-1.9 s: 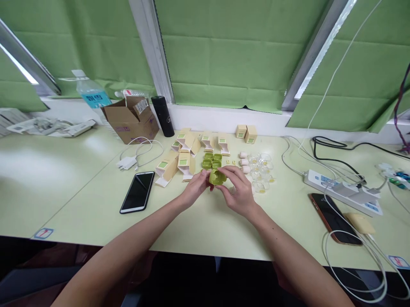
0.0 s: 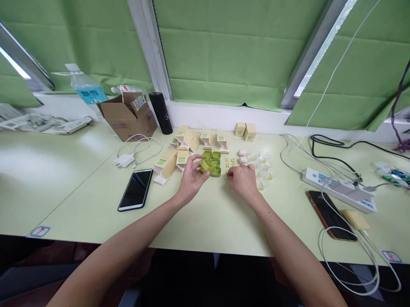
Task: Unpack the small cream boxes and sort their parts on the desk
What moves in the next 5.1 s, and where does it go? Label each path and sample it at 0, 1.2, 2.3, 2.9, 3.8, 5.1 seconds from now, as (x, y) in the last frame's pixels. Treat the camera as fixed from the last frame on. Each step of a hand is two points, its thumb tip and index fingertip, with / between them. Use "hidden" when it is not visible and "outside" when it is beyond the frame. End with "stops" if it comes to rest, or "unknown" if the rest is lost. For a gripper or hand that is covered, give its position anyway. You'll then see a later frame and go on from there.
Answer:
green plastic lid: (205, 166) (205, 177) (205, 182) (205, 182) (205, 182) (201, 182)
pale pink cylinder: (236, 187) (236, 187) (238, 194) (238, 198) stops
left hand: (212, 172)/(203, 159) (208, 183)/(203, 188) (205, 187)/(202, 190) (204, 186)/(202, 189) (199, 186)/(201, 189) (191, 160)/(187, 163)
right hand: (235, 179)/(230, 180) (240, 169)/(237, 173) (240, 196)/(237, 192) (241, 202)/(239, 196) (247, 187)/(245, 185) (247, 139)/(249, 134)

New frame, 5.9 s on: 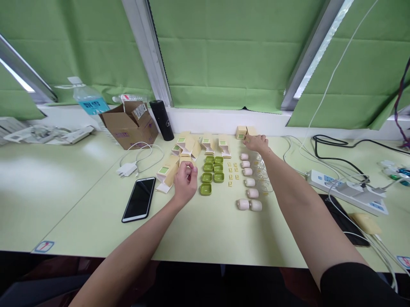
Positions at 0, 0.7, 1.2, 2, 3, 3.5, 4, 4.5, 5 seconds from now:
small cream box: (251, 136) (232, 152) (220, 177) (223, 185) (223, 182) (223, 178) (221, 180) (205, 161) (204, 168)
green plastic lid: hidden hidden hidden hidden hidden hidden hidden (232, 182) (217, 215)
clear plastic container: hidden hidden hidden hidden hidden hidden hidden (227, 187) (217, 222)
small yellow ring clip: hidden hidden hidden hidden hidden hidden hidden (236, 178) (219, 213)
left hand: (195, 168)/(193, 171) (204, 174)/(202, 163) (217, 186)/(214, 171) (212, 190)/(225, 180) (211, 188)/(223, 182) (208, 185)/(220, 169) (213, 187)/(231, 179) (200, 172)/(198, 153) (202, 168)/(198, 155)
right hand: (244, 141)/(246, 138) (237, 160)/(235, 149) (231, 188)/(226, 186) (228, 194)/(225, 172) (245, 182)/(232, 182) (232, 190)/(231, 193) (229, 183)/(228, 186) (234, 178)/(238, 182) (219, 210)/(218, 210)

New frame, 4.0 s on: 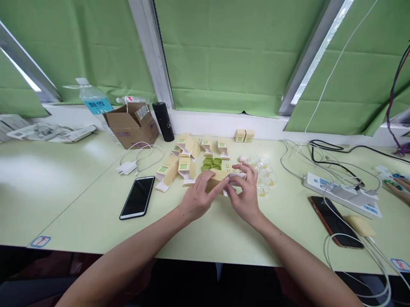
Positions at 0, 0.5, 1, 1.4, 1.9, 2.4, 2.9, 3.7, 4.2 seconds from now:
small cream box: (218, 179) (204, 161) (203, 167) (217, 174) (220, 165) (219, 165) (218, 170) (223, 166) (219, 170)
green plastic lid: hidden (229, 181) (215, 213) stops
clear plastic container: hidden (224, 186) (214, 220) stops
small yellow ring clip: hidden (234, 177) (216, 211) stops
left hand: (211, 186)/(228, 177) (199, 172)/(197, 153) (200, 167)/(198, 155) (206, 173)/(209, 169) (212, 179)/(207, 162) (214, 180)/(207, 165) (213, 184)/(207, 170) (214, 182)/(212, 169) (221, 191)/(213, 166)
right hand: (227, 182)/(226, 185) (231, 178)/(235, 182) (216, 209)/(216, 209) (221, 178)/(216, 175) (223, 165)/(223, 167) (222, 169)/(224, 168) (218, 174)/(222, 169) (227, 167)/(229, 169) (224, 170)/(225, 168)

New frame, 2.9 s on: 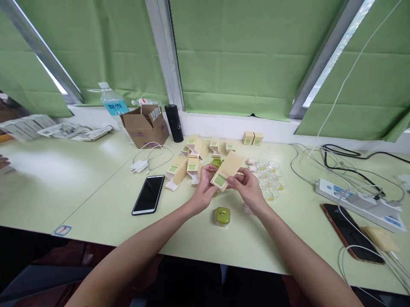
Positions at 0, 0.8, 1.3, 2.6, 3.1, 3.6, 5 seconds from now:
small cream box: (227, 171) (232, 168) (228, 172) (215, 136) (213, 143) stops
green plastic lid: (223, 215) (223, 215) (223, 215) (223, 215) (223, 215) (223, 215) (228, 196)
clear plastic container: (222, 223) (222, 223) (222, 223) (222, 223) (222, 223) (222, 223) (226, 201)
small yellow ring clip: (223, 213) (223, 213) (223, 213) (223, 213) (223, 213) (223, 213) (229, 194)
left hand: (222, 185)/(216, 172) (223, 184)/(221, 171) (229, 193)/(221, 168) (213, 133)/(211, 140) (211, 137)/(211, 142) (210, 168)/(211, 164) (230, 207)/(231, 193)
right hand: (227, 176)/(231, 171) (236, 169)/(238, 171) (234, 172)/(233, 170) (232, 181)/(232, 177) (228, 185)/(227, 181) (242, 174)/(240, 174) (232, 197)/(231, 196)

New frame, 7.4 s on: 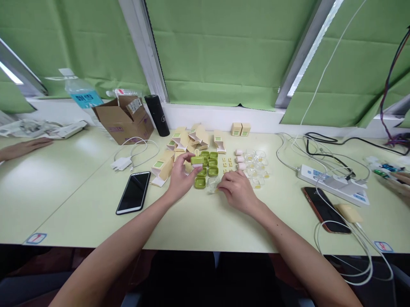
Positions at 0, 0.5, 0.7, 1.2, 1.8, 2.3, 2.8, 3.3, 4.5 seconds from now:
green plastic lid: (197, 162) (202, 164) (201, 163) (202, 164) (207, 171) (204, 173) (203, 175) (202, 175) (204, 171)
clear plastic container: (213, 184) (274, 182) (270, 181) (268, 182) stops
pale pink cylinder: (198, 167) (202, 170) (202, 169) (203, 170) (212, 175) (212, 175) (210, 176) (213, 172) (243, 203)
left hand: (200, 166)/(194, 157) (203, 169)/(198, 158) (204, 169)/(198, 158) (205, 170)/(198, 160) (211, 177)/(203, 170) (207, 176)/(211, 166) (202, 173)/(208, 172) (206, 174)/(208, 172) (210, 177)/(207, 165)
right hand: (222, 184)/(218, 190) (287, 185)/(279, 190) (279, 187)/(272, 191) (236, 175)/(229, 174) (213, 178)/(208, 170) (212, 180)/(211, 171) (211, 180)/(207, 172) (213, 177)/(211, 169) (246, 206)/(242, 199)

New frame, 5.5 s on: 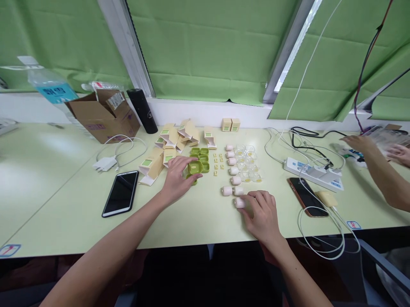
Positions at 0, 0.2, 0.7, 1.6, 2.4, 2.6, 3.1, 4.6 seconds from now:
green plastic lid: (194, 168) (194, 168) (194, 168) (194, 169) (194, 167) (189, 166) (202, 165) (197, 168)
left hand: (201, 172)/(197, 162) (201, 173)/(197, 162) (200, 172)/(197, 161) (201, 173)/(197, 161) (201, 176)/(194, 158) (197, 175)/(182, 156) (191, 167)/(194, 176) (191, 164)/(201, 169)
right hand: (243, 205)/(242, 199) (243, 206)/(242, 197) (242, 207)/(243, 195) (244, 208)/(246, 196) (199, 174)/(186, 156) (196, 170)/(180, 156) (203, 172)/(200, 159) (198, 175)/(195, 166)

